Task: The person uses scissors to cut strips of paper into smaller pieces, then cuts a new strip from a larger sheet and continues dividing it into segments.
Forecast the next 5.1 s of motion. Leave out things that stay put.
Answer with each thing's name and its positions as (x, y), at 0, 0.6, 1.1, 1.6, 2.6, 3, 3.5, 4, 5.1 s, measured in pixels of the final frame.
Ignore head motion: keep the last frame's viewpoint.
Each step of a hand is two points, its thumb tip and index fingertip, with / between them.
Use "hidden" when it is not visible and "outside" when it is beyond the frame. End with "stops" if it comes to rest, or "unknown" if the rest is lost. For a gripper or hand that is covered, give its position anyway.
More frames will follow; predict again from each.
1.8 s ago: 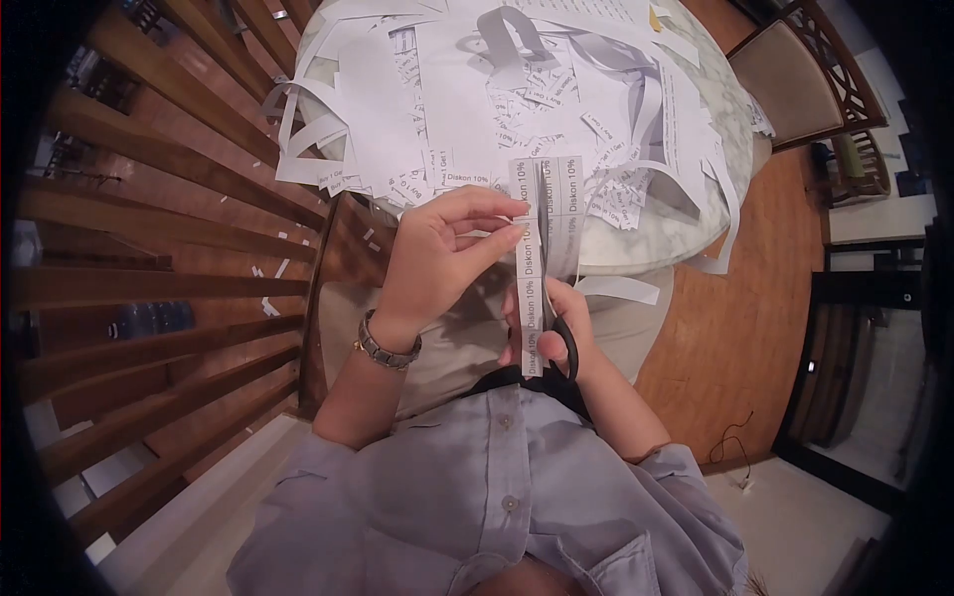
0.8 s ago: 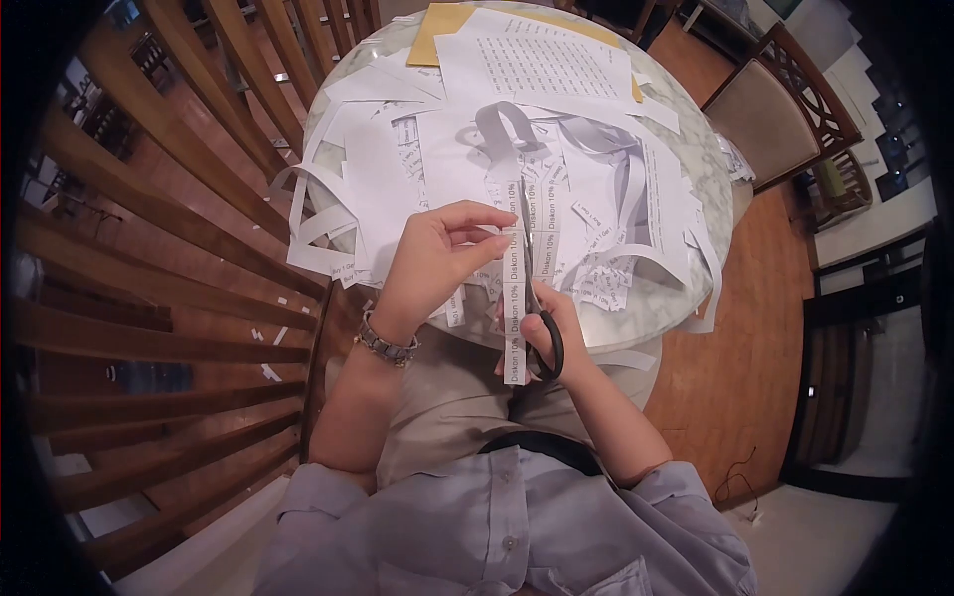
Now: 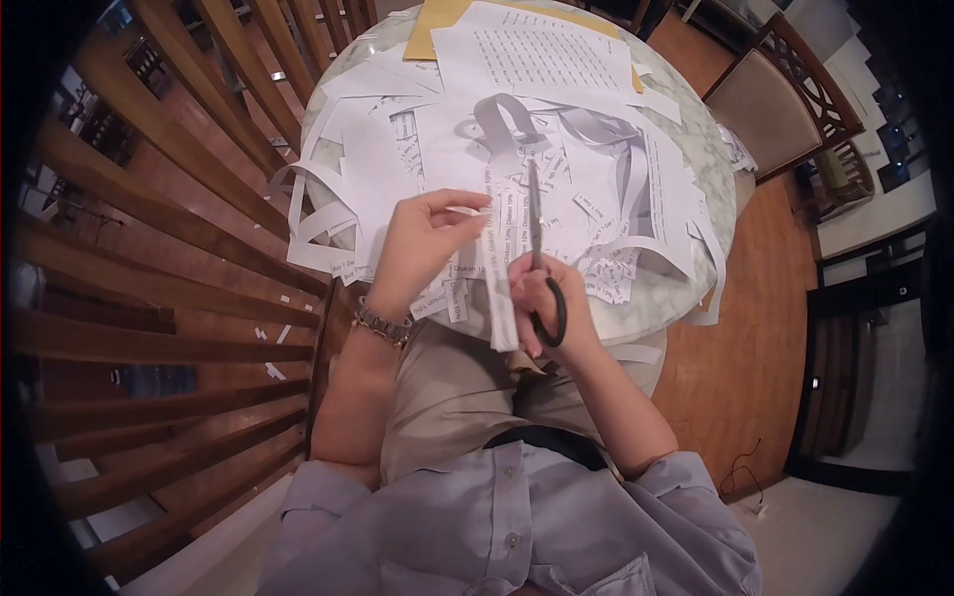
black-handled scissors: (537, 261) (566, 365) (571, 401) (557, 402) (555, 395) (554, 394) (552, 393) (554, 396) (556, 387)
narrow printed paper strip: (519, 252) (507, 270) (519, 265) (535, 277) (530, 277) (531, 277) (530, 277) (536, 291) (539, 308)
printed paper label sheet: (514, 231) (514, 231) (537, 270) (553, 279) (549, 280) (549, 282) (548, 281) (556, 286) (561, 297)
left hand: (481, 221)/(483, 203) (489, 337)/(483, 345) (519, 329)/(528, 340) (536, 341)/(537, 346) (532, 340)/(536, 344) (531, 341)/(536, 345) (523, 314)/(527, 330) (535, 318)/(528, 339) (538, 330)/(535, 355)
right hand: (521, 267)/(509, 282) (531, 383)/(531, 352) (554, 437)/(535, 398) (569, 446)/(525, 404) (543, 435)/(528, 404) (538, 427)/(526, 407) (530, 423)/(525, 407) (564, 438)/(526, 408) (549, 428)/(524, 397)

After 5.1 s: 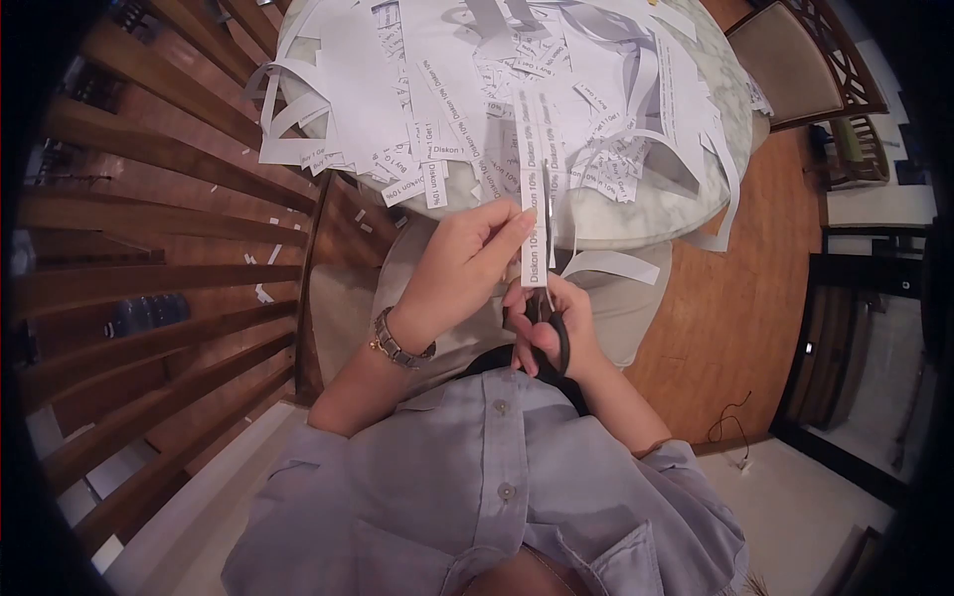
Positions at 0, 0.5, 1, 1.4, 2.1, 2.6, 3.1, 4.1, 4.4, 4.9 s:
black-handled scissors: (549, 283) (559, 276) (549, 269) (528, 271) (530, 274) (535, 282) (532, 280) (525, 273) (531, 281) (534, 281)
narrow printed paper strip: (531, 191) (542, 195) (521, 189) (510, 199) (513, 207) (509, 218) (507, 212) (500, 207) (507, 223) (513, 229)
printed paper label sheet: (556, 171) (564, 169) (549, 160) (547, 169) (540, 168) (533, 185) (533, 182) (523, 180) (534, 185) (539, 192)
left hand: (528, 211)/(524, 244) (539, 232)/(534, 268) (519, 237)/(508, 272) (507, 246)/(505, 263) (512, 245)/(513, 210) (503, 219)/(496, 179) (504, 225)/(501, 196) (488, 175)/(487, 178) (499, 196)/(502, 211) (507, 204)/(509, 226)
right hand: (538, 331)/(511, 296) (564, 332)/(513, 280) (580, 340)/(509, 299) (524, 359)/(494, 286) (523, 343)/(499, 290) (499, 359)/(490, 284) (510, 366)/(497, 300) (491, 347)/(495, 308) (505, 374)/(495, 309) (500, 365)/(499, 303)

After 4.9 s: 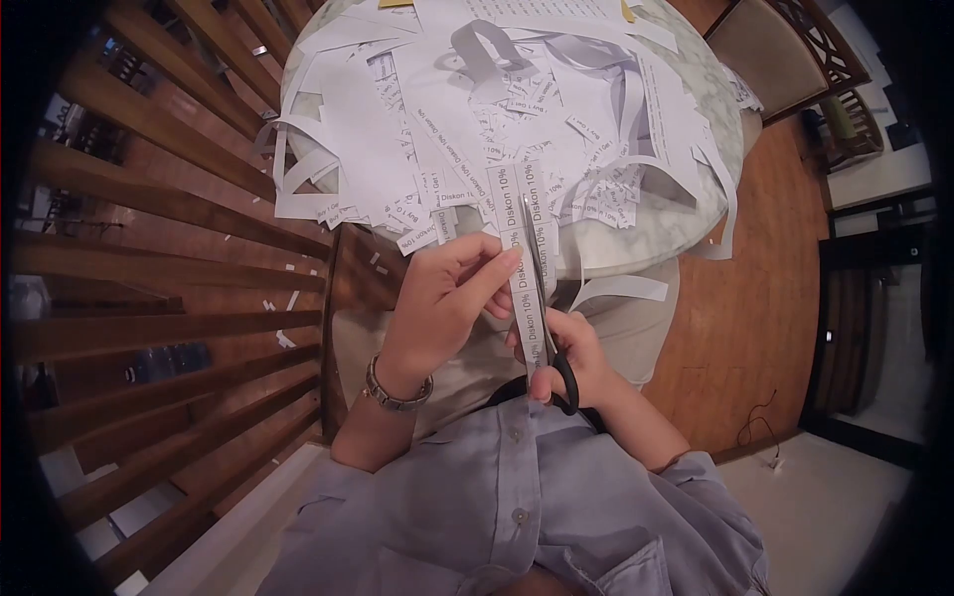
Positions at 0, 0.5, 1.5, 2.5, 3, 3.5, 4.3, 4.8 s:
black-handled scissors: (544, 316) (534, 293) (525, 173) (542, 305) (527, 309) (537, 304) (553, 288) (557, 279)
narrow printed paper strip: (520, 271) (514, 258) (511, 176) (436, 157) (465, 207) (476, 216) (491, 212) (490, 209)
printed paper label sheet: (543, 231) (529, 212) (519, 132) (506, 156) stops
left hand: (513, 249)/(517, 268) (496, 202)/(504, 226) (489, 107)/(495, 132) (407, 149)/(364, 116) (477, 209)/(435, 176) (495, 221)/(462, 199) (454, 215)/(439, 191) (462, 213)/(441, 187)
right hand: (520, 396)/(514, 339) (508, 340)/(506, 319) (501, 194)/(491, 200) (545, 401)/(503, 321) (520, 391)/(484, 308) (532, 386)/(490, 304) (546, 359)/(512, 297) (524, 329)/(519, 289)

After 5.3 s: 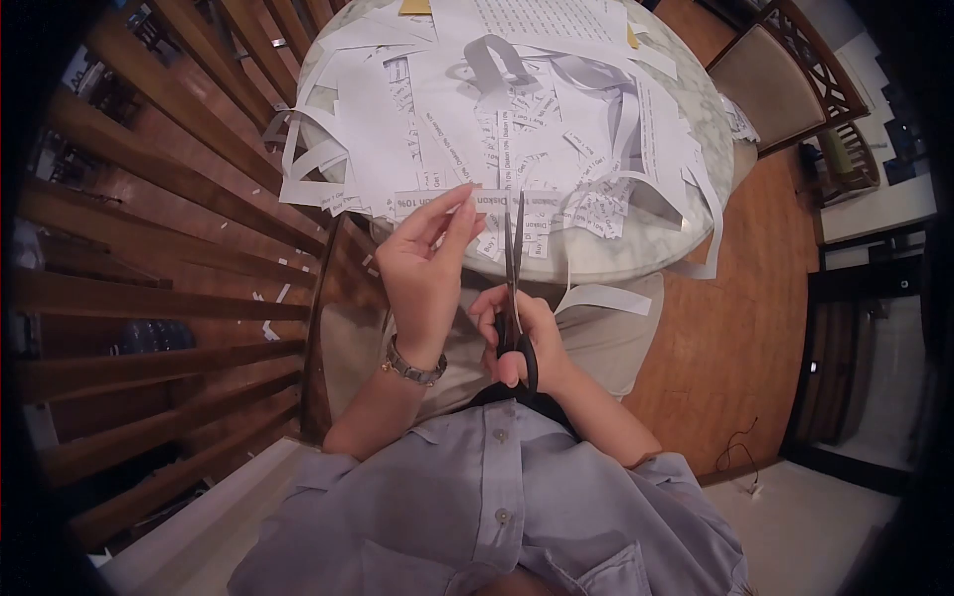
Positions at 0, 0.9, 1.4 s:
black-handled scissors: (511, 301) (529, 278) (533, 291)
narrow printed paper strip: (477, 201) (500, 208) (489, 206)
left hand: (467, 202)/(463, 184) (490, 212)/(486, 192) (486, 198)/(479, 173)
right hand: (493, 376)/(478, 309) (489, 334)/(492, 288) (507, 344)/(496, 299)

